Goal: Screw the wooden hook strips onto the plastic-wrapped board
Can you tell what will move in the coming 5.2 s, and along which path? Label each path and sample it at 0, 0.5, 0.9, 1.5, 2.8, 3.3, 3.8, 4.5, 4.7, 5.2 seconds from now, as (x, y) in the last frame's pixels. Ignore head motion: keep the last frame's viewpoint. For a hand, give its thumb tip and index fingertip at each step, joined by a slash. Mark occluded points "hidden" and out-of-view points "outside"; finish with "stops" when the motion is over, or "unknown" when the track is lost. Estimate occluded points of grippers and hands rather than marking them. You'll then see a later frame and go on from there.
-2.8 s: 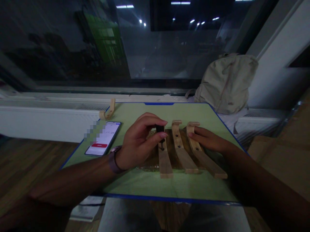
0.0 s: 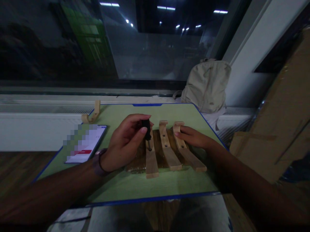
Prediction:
left hand: (148, 130)/(150, 117) (149, 132)/(151, 118) (150, 136)/(155, 120) (145, 130)/(150, 117) (145, 131)/(152, 118) (146, 133)/(152, 117) (148, 135)/(153, 123) (148, 134)/(152, 117) (149, 135)/(150, 121) (149, 135)/(150, 120)

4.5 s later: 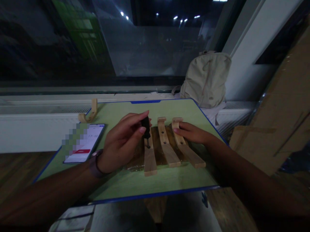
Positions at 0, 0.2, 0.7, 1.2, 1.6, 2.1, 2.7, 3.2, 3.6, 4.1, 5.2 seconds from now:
left hand: (145, 131)/(149, 114) (146, 132)/(147, 118) (146, 132)/(147, 117) (149, 133)/(145, 122) stops

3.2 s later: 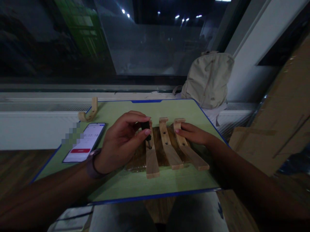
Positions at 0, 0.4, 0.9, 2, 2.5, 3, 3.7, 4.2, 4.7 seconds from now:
left hand: (152, 132)/(150, 122) (152, 132)/(150, 122) (151, 133)/(151, 122) (151, 133)/(150, 123) (148, 130)/(149, 118) (150, 132)/(150, 120) (149, 131)/(147, 122) (149, 132)/(149, 119) (143, 132)/(145, 120)

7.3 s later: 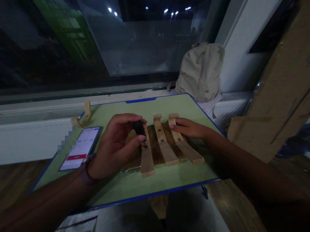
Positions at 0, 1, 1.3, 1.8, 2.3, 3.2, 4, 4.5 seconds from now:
left hand: (144, 135)/(142, 119) (141, 134)/(140, 121) (139, 130)/(140, 115) (142, 133)/(142, 120) (140, 131)/(144, 119) (135, 131)/(141, 121) (131, 132)/(133, 126) (134, 131)/(136, 125)

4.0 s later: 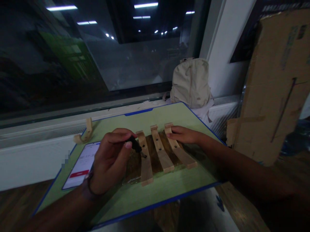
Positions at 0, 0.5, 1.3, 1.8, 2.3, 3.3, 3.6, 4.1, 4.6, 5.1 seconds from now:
left hand: (130, 144)/(131, 138) (132, 143)/(133, 138) (128, 139)/(132, 133) (133, 139)/(137, 129) (138, 144)/(139, 126) (136, 146)/(135, 141) (134, 148)/(137, 138) (135, 144)/(136, 129) (135, 142)/(136, 133) (137, 145)/(139, 136)

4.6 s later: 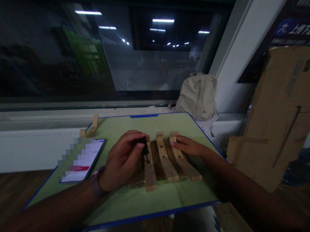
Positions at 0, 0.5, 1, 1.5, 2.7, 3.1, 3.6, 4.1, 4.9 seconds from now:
left hand: (143, 146)/(146, 137) (145, 149)/(149, 141) (147, 151)/(152, 143) (145, 147)/(147, 138) (148, 150)/(147, 140) (144, 150)/(150, 141) (147, 148)/(150, 140) (144, 151)/(149, 144) (143, 146)/(145, 136)

